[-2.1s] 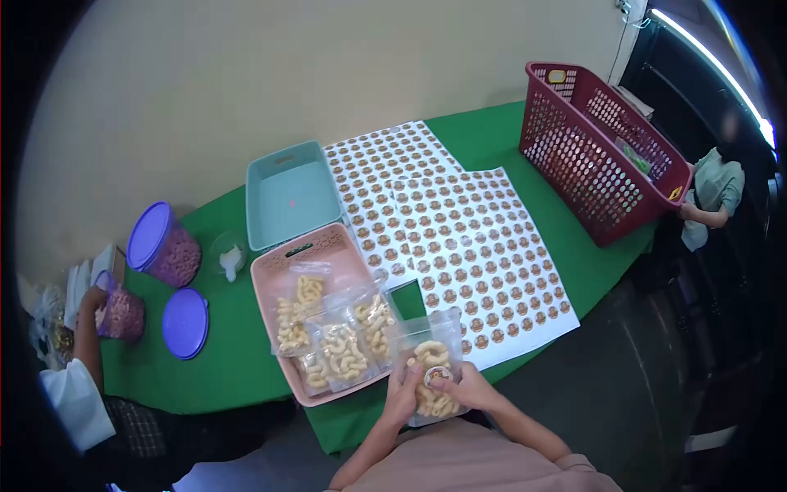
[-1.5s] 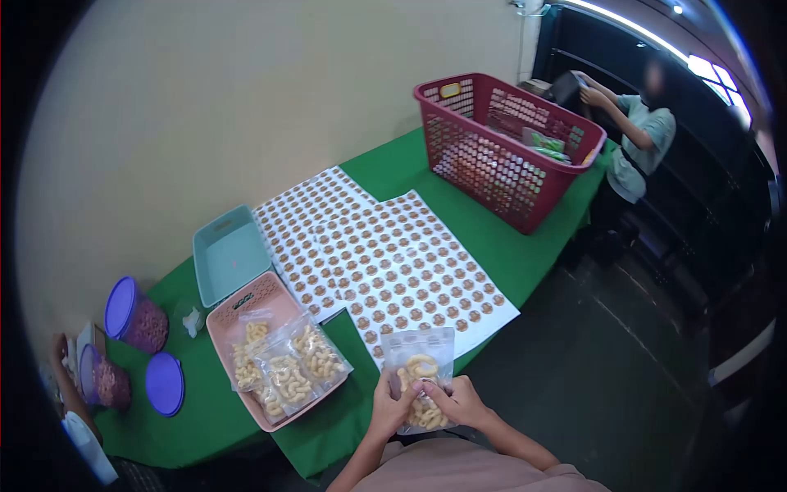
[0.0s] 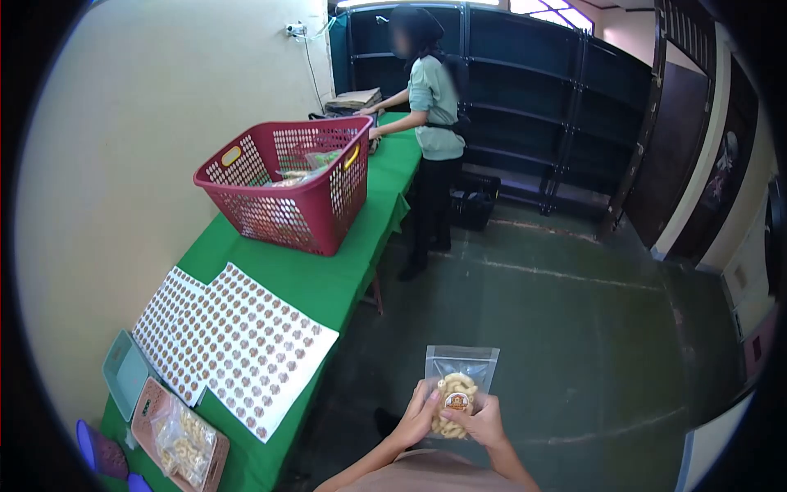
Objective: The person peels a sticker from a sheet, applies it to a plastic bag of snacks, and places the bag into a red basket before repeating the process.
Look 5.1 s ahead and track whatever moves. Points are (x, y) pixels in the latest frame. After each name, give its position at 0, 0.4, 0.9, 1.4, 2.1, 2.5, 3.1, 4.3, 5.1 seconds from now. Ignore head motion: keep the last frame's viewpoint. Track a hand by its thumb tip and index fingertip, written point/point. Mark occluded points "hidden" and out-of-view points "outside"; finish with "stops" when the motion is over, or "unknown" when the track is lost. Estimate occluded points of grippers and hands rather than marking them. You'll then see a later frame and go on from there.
clear labeled bag of curly yellow snacks: (457, 391) (381, 305) (301, 257) (265, 173) (295, 110) (292, 118) (296, 133) (296, 120) (300, 126)
left hand: (435, 391)/(443, 385) (373, 299)/(377, 294) (291, 247)/(292, 244) (256, 174)/(250, 170) (281, 95)/(281, 99) (276, 104)/(278, 107) (284, 122)/(285, 126) (278, 112)/(282, 115) (285, 117)/(284, 120)
right hand: (448, 407)/(449, 395) (374, 316)/(377, 311) (298, 268)/(304, 269) (270, 181)/(264, 181) (299, 106)/(291, 117) (292, 102)/(285, 109) (288, 118)/(291, 120) (291, 105)/(290, 110) (292, 112)/(291, 116)

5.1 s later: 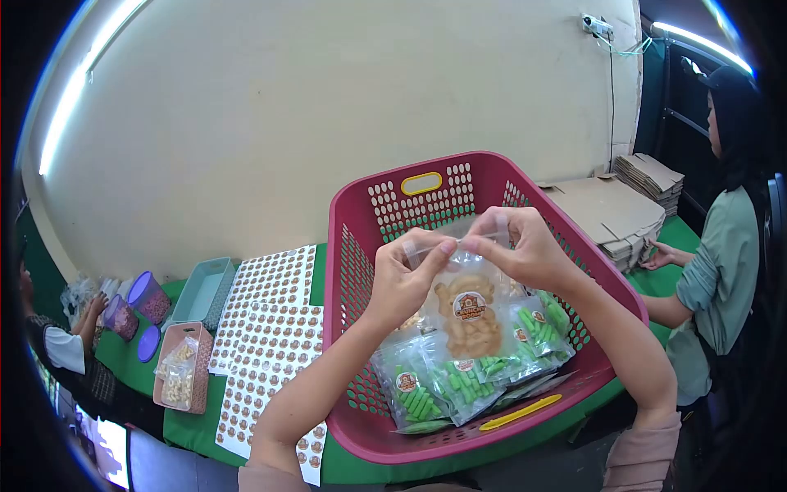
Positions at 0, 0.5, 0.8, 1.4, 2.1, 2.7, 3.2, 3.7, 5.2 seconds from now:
clear labeled bag of curly yellow snacks: (469, 293) (467, 256) (439, 262) (439, 281) (463, 265) (458, 258) (434, 272) (436, 294) (448, 265)
left hand: (446, 241)/(450, 241) (482, 276)/(444, 216) (465, 257)/(447, 224) (449, 245)/(457, 249) (435, 236)/(449, 234) (463, 263)/(414, 214) (427, 227)/(440, 225) (447, 247)/(446, 246) (479, 286)/(445, 219)
right hand: (469, 243)/(469, 245) (477, 219)/(471, 225) (459, 240)/(442, 233) (461, 253)/(449, 225) (483, 237)/(488, 235) (465, 237)/(458, 229) (461, 228)/(458, 207) (450, 250)/(435, 245) (465, 248)/(454, 247)

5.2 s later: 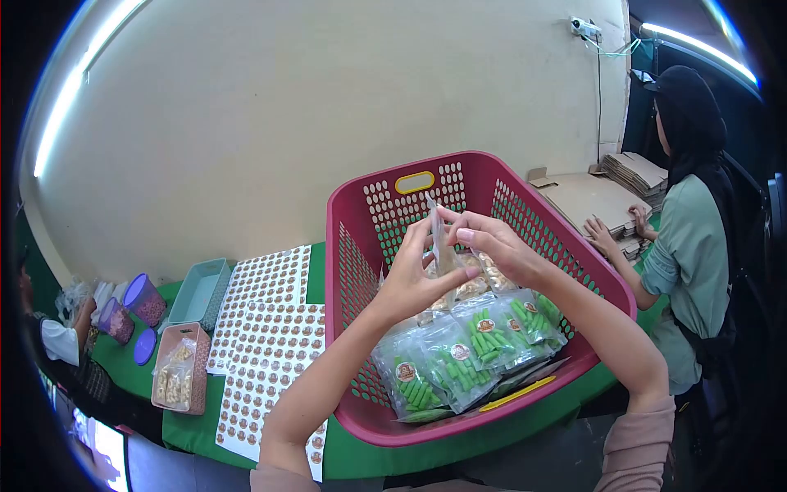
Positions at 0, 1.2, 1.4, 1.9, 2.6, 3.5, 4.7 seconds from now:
clear labeled bag of curly yellow snacks: (444, 252) (444, 274) (435, 270) (445, 253) (439, 277) (441, 265) (450, 279)
left hand: (474, 271)/(440, 211) (429, 229)/(432, 234) (424, 226)/(419, 225) (454, 252)/(444, 215) (431, 231)/(439, 233) (435, 237)/(424, 227) (438, 237)/(438, 245)
right hand: (460, 236)/(450, 236) (460, 238)/(474, 241) (461, 233)/(468, 238) (453, 230)/(442, 233) (453, 238)/(452, 238) (459, 234)/(478, 241) (464, 243)/(473, 247)

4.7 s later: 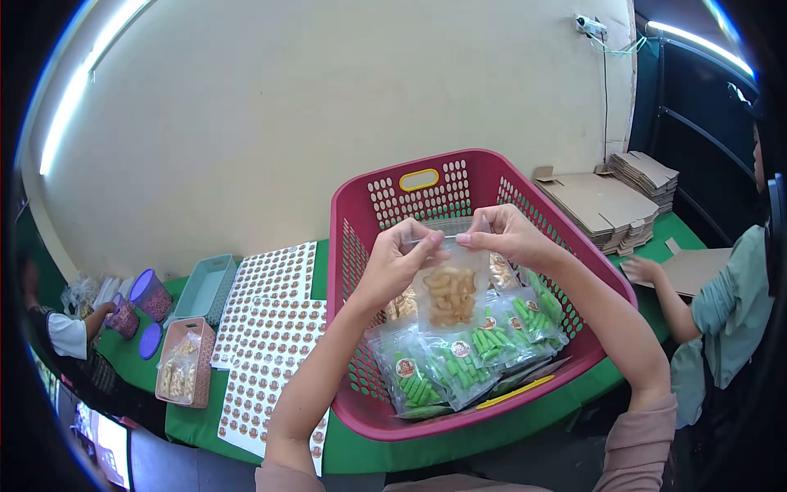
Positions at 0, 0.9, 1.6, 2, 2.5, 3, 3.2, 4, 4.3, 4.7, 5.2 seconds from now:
clear labeled bag of curly yellow snacks: (449, 276) (433, 236) (441, 237) (438, 238) (445, 234) (445, 236) (445, 239) (448, 280) (453, 265) (450, 264) (445, 255)
left hand: (437, 234)/(437, 242) (441, 235)/(438, 220) (440, 234)/(433, 218) (435, 229)/(431, 226) (451, 248)/(442, 224) (438, 235)/(431, 226) (438, 234)/(433, 226) (444, 237)/(440, 250) (436, 230)/(439, 237) (427, 230)/(421, 240) (467, 266)/(446, 228)
right hand: (462, 240)/(471, 244) (459, 229)/(464, 211) (455, 237)/(451, 230) (450, 253)/(450, 232) (453, 235)/(457, 232) (455, 240)/(454, 231) (455, 249)/(454, 235) (460, 241)/(465, 247) (467, 228)/(476, 233) (471, 223)/(479, 229) (451, 240)/(448, 246)

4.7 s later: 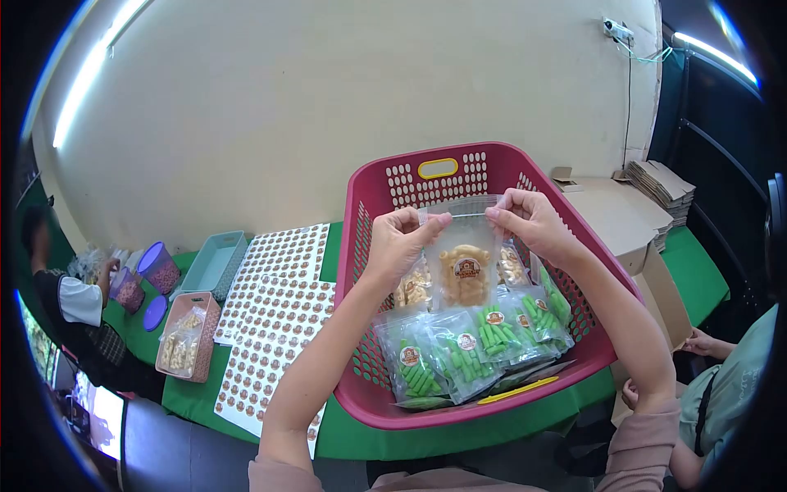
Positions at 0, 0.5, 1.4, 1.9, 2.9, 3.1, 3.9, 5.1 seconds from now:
clear labeled bag of curly yellow snacks: (464, 255) (460, 245) (481, 243) (458, 228) (473, 268) (473, 268) hidden hidden
left hand: (444, 217)/(437, 227) (483, 257)/(464, 216) (481, 257)/(432, 226) (457, 231)/(463, 211) (321, 205)/(325, 192) (225, 327)/(233, 305) (187, 482)/(191, 479) (188, 421)/(191, 419)
right hand: (489, 213)/(497, 220) (468, 229)/(465, 235) (492, 192)/(490, 205) (476, 218)/(491, 196) (507, 334)/(517, 334) (505, 262)/(502, 257) (242, 457)/(240, 448) (222, 425)/(215, 409)

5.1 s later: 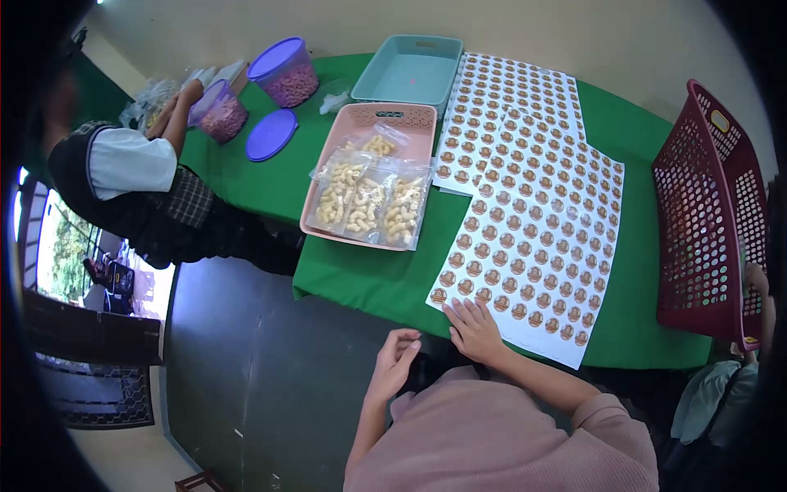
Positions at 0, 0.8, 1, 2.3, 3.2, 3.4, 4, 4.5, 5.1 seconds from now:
clear zip bag of curly yellow snacks: (334, 192) (334, 192) (334, 192) (335, 188) (341, 211) (352, 222) (390, 245) (389, 266) (384, 274)
round brown logo sticker: (439, 295) (439, 295) (439, 295) (439, 295) (449, 279) (449, 280) (411, 301) (383, 302) (386, 300)
left hand: (414, 342)/(413, 333) (422, 324)/(431, 292) (415, 323)/(425, 289) (333, 198)/(324, 173) (336, 225)/(332, 197) (343, 235)/(342, 205) (355, 260)/(367, 230) (344, 283)/(366, 247) (344, 283)/(367, 249)
right hand: (454, 330)/(448, 306) (446, 327)/(442, 297) (440, 321)/(439, 286) (470, 276)/(471, 279) (427, 290)/(426, 286) (425, 292)/(426, 290) (386, 302)/(384, 301) (356, 313)/(348, 302) (361, 313)/(353, 304)

